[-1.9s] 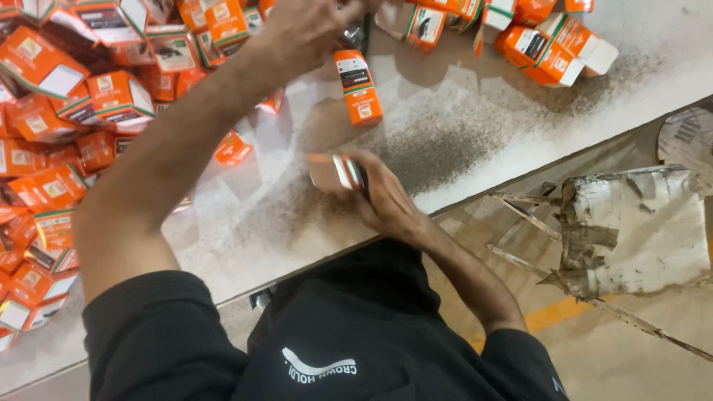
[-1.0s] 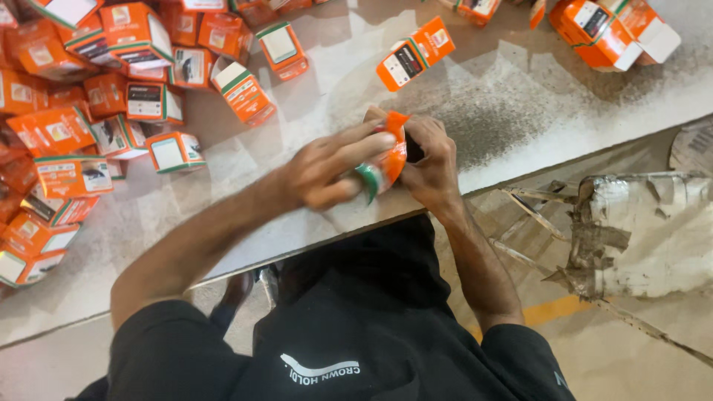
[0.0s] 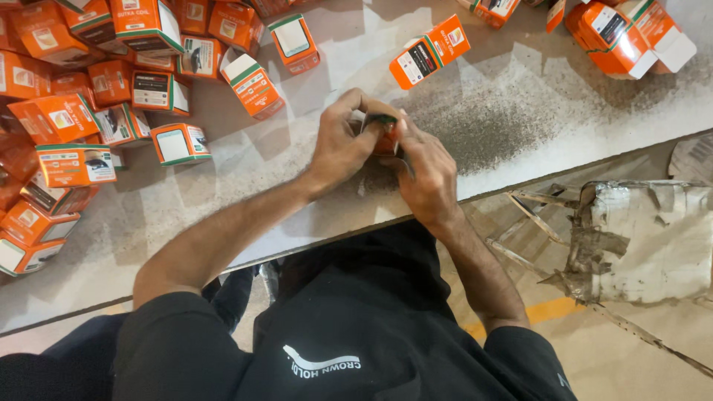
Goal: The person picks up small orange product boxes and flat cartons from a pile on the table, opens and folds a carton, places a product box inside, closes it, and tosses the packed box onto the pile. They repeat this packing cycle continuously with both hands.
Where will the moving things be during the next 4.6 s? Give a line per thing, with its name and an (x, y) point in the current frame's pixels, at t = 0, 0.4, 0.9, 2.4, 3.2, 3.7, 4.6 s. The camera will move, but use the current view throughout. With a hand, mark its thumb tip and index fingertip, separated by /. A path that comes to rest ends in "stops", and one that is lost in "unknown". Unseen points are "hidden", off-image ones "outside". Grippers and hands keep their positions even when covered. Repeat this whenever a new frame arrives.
orange carton: (430, 51) (430, 51) (430, 51) (419, 115) (412, 134) (395, 124) (391, 135)
left hand: (384, 123)/(389, 115) (372, 127)/(378, 118) (386, 158)/(392, 132) unknown
right hand: (397, 156)/(403, 120) (397, 153)/(389, 116) (399, 152)/(418, 132) (391, 143)/(421, 99) (396, 151)/(405, 113) (397, 150)/(409, 112) (398, 150)/(409, 130)

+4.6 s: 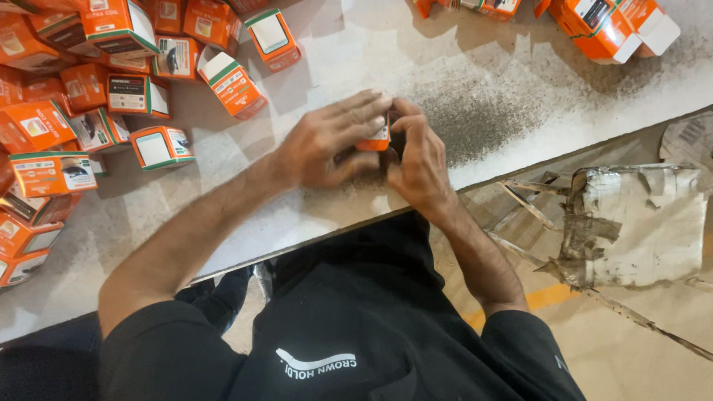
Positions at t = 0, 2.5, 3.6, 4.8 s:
orange carton: hidden (437, 90) (389, 128) (371, 119)
orange and green product packet: hidden outside (380, 124) hidden
left hand: (375, 153)/(380, 122) (429, 3)/outside (370, 129)/(369, 100) (366, 114)/(373, 98)
right hand: (385, 144)/(395, 123) (427, 121)/(463, 75) (371, 146)/(377, 102) (365, 145)/(379, 107)

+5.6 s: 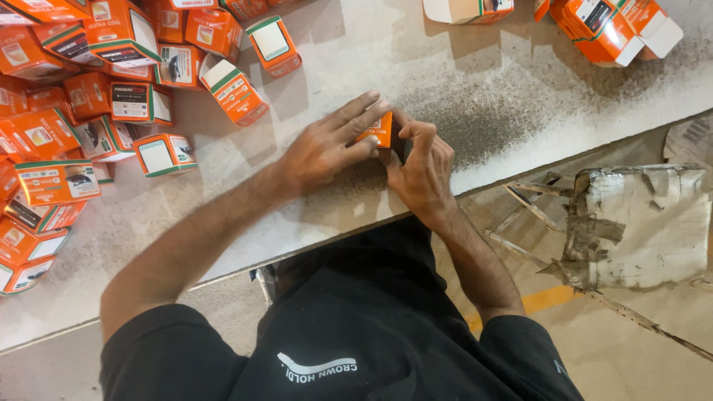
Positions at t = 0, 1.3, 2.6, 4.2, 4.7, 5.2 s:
orange carton: (377, 129) (303, 21) stops
orange carton: (469, 8) (418, 110) (388, 132) (386, 137) hidden hidden
right hand: (378, 146)/(406, 135) (397, 139)/(420, 86) (375, 152)/(396, 114) (379, 149)/(411, 131) unknown

